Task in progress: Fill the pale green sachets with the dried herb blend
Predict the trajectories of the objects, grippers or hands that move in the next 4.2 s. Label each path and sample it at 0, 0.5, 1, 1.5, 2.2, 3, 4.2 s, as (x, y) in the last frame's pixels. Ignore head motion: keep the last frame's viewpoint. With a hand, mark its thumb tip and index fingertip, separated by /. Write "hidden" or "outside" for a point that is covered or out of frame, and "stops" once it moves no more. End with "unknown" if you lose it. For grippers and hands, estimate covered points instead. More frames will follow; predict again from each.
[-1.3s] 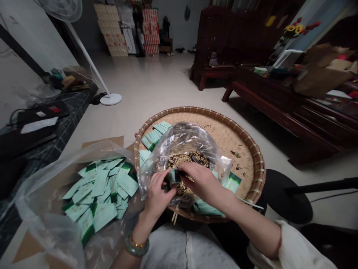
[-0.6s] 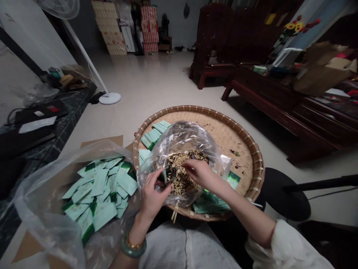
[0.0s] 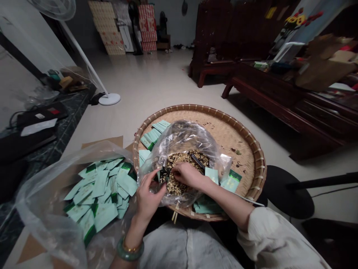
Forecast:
pale green sachet: (162, 176) (166, 177) (168, 178) (176, 177) (176, 182) (179, 182) (176, 185)
left hand: (163, 182)/(159, 170) (167, 183)/(166, 170) (171, 183)/(168, 169) (168, 182)/(165, 183) (179, 185)/(177, 176) (181, 183)/(179, 177) (172, 175)/(166, 169)
right hand: (177, 176)/(173, 176) (183, 169)/(180, 169) (177, 181)/(174, 176) (188, 171)/(189, 175) (178, 180)/(181, 187) (177, 168)/(188, 176) (179, 174)/(183, 172)

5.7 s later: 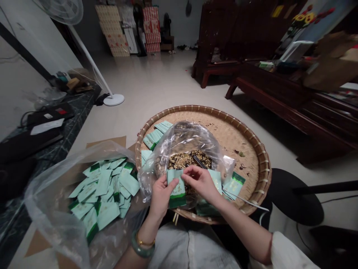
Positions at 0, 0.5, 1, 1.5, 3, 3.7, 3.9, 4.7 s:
pale green sachet: (177, 188) (180, 189) (181, 188) (177, 183) (182, 181) (182, 183) (179, 180) (187, 188)
black corded heat sealer: (199, 162) (199, 162) (199, 162) (201, 173) (208, 171) (201, 173) (207, 168) hidden
left hand: (180, 178)/(178, 174) (184, 179)/(184, 178) (191, 186)/(188, 182) (187, 181)/(184, 178) (189, 185)/(185, 187) (188, 185)/(186, 187) (185, 183)/(183, 185) (193, 191)/(189, 192)
right hand: (180, 177)/(183, 176) (181, 175)/(183, 171) (188, 167)/(186, 171) (200, 173)/(196, 157) (198, 172)/(191, 163) (194, 173)/(190, 164) (201, 170)/(197, 159) (191, 165)/(193, 174)

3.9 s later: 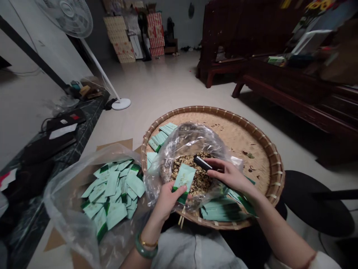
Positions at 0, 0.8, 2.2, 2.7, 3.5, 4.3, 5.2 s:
pale green sachet: (183, 182) (191, 191) (133, 190) stops
left hand: (189, 186)/(188, 188) (198, 194)/(194, 195) (190, 184)/(194, 184) (190, 186)/(193, 190) (182, 182)/(183, 179) (183, 191)/(189, 175) (181, 189)/(184, 176)
right hand: (206, 172)/(202, 161) (195, 167)/(198, 177) (201, 172)/(192, 161) (195, 176)/(189, 166) (199, 176)/(195, 178) (191, 183)/(184, 191) (204, 175)/(195, 183)

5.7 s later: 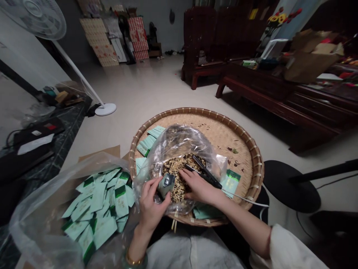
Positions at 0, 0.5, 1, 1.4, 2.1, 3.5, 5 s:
pale green sachet: (166, 185) (165, 184) (166, 184) (174, 184) (173, 184) (178, 179) (175, 192)
black corded heat sealer: (206, 174) (206, 174) (206, 174) hidden hidden hidden (197, 180)
left hand: (166, 190)/(163, 177) (165, 189)/(162, 176) (166, 189)/(163, 176) (173, 188)/(172, 174) (173, 189)/(172, 176) (179, 195)/(175, 199) (183, 194)/(180, 185)
right hand: (187, 195)/(177, 170) (180, 198)/(169, 181) (182, 185)/(177, 179) (188, 179)/(180, 174) (185, 176)/(176, 171) (185, 171)/(188, 175) (194, 185)/(187, 173)

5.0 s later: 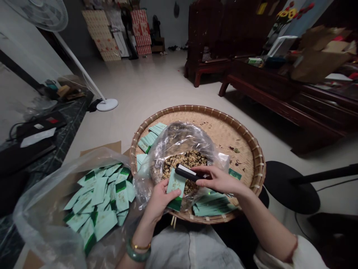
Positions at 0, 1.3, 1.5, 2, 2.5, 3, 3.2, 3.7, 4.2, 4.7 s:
pale green sachet: (176, 188) (178, 191) (178, 191) (177, 190) (178, 188) (183, 197) (183, 191) (101, 193) stops
black corded heat sealer: (199, 178) (199, 178) (198, 178) (199, 177) (205, 169) (192, 164) stops
left hand: (184, 191)/(180, 182) (176, 182)/(174, 187) (177, 182)/(174, 187) (176, 183)/(173, 188) (176, 183)/(172, 188) (182, 188)/(178, 192) (178, 186)/(175, 188) (148, 181)/(145, 171) (157, 181)/(155, 174) (182, 189)/(179, 176)
right hand: (195, 182)/(188, 170) (194, 180)/(190, 173) (192, 180)/(188, 173) (195, 181)/(190, 172) (200, 171)/(197, 163) (183, 174)/(187, 181) (188, 168)/(190, 179) (200, 203)/(197, 203) (200, 201)/(198, 202) (196, 174)/(193, 175)

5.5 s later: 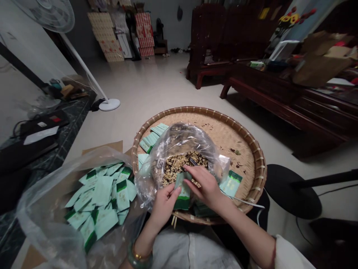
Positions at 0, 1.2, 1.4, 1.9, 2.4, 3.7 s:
pale green sachet: (182, 190) (180, 189) (179, 184) (181, 179) (182, 180) (169, 184)
left hand: (182, 188)/(180, 198) (180, 188)/(183, 186) (174, 184)/(174, 182) (169, 182)/(170, 181) (169, 185)/(171, 184) (168, 189)/(165, 180)
right hand: (187, 181)/(181, 169) (188, 178)/(184, 177) (190, 177)/(186, 178) (190, 176)/(189, 181) (186, 182)/(188, 188) (181, 183)/(175, 169)

